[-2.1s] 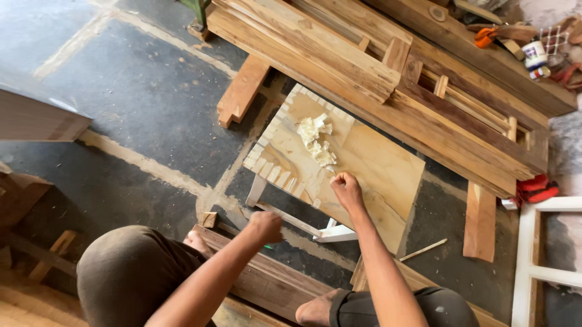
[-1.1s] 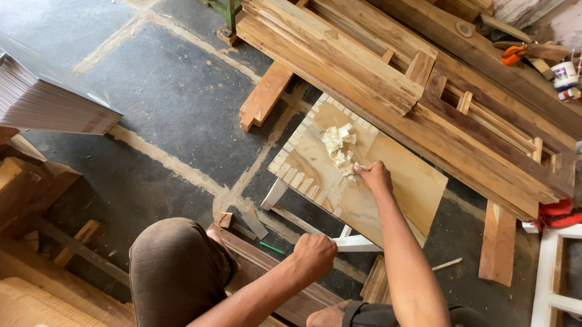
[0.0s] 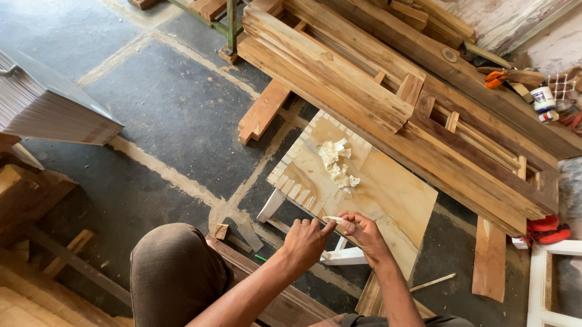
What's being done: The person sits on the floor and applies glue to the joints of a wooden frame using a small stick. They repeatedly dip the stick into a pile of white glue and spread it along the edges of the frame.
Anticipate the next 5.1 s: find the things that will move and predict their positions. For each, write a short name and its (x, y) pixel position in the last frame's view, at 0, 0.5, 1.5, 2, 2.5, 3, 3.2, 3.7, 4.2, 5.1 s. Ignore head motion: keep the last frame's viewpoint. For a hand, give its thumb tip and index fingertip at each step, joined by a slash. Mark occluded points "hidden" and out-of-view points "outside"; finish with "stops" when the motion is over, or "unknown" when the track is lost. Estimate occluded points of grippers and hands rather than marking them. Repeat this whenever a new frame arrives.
strip of cream masking tape: (333, 220) (349, 183) hidden hidden hidden hidden hidden hidden hidden hidden
left hand: (317, 246)/(332, 219) (318, 249)/(325, 235) (318, 258)/(320, 249) (300, 295)/(301, 289) (303, 291)/(304, 284) (302, 292)/(304, 282) (303, 292)/(304, 283) (303, 290)/(306, 280) (310, 291)/(310, 277) (311, 293)/(308, 273)
right hand: (346, 224)/(340, 221) (351, 197)/(350, 195) (329, 230)/(329, 213) (332, 225)/(330, 215) (330, 226)/(330, 216) (331, 226)/(329, 216) (330, 226)/(329, 213) (333, 220)/(330, 214) stops

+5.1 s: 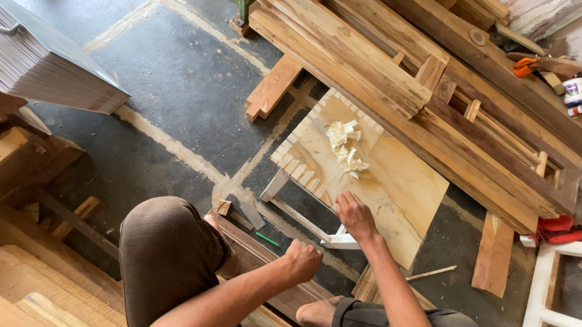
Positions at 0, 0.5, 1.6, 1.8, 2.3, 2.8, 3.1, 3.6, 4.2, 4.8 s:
strip of cream masking tape: (336, 207) (332, 205) (330, 216) (325, 217) (324, 218) (320, 215) (315, 232) (350, 245) (365, 181) hidden
left hand: (313, 279)/(312, 259) (309, 267)/(308, 255) (321, 219)/(312, 227) (324, 210)/(323, 218) (324, 212)/(321, 216) (318, 212)/(314, 214) (314, 228)/(307, 228) (350, 241)/(337, 243) (342, 241)/(332, 235) (313, 249)/(314, 242)
right hand: (337, 206)/(339, 204) (337, 208)/(336, 202) (332, 222)/(334, 220) (325, 234)/(326, 223) (323, 250)/(327, 237) (338, 244)/(343, 230) (350, 239)/(355, 227) (355, 242)/(349, 242) (371, 180)/(372, 180) (333, 193)/(338, 174)

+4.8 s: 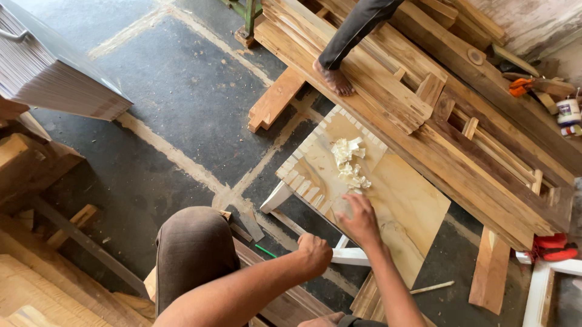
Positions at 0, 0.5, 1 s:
right hand: (340, 211)/(345, 192) (328, 207)/(330, 199) (330, 200)/(330, 198)

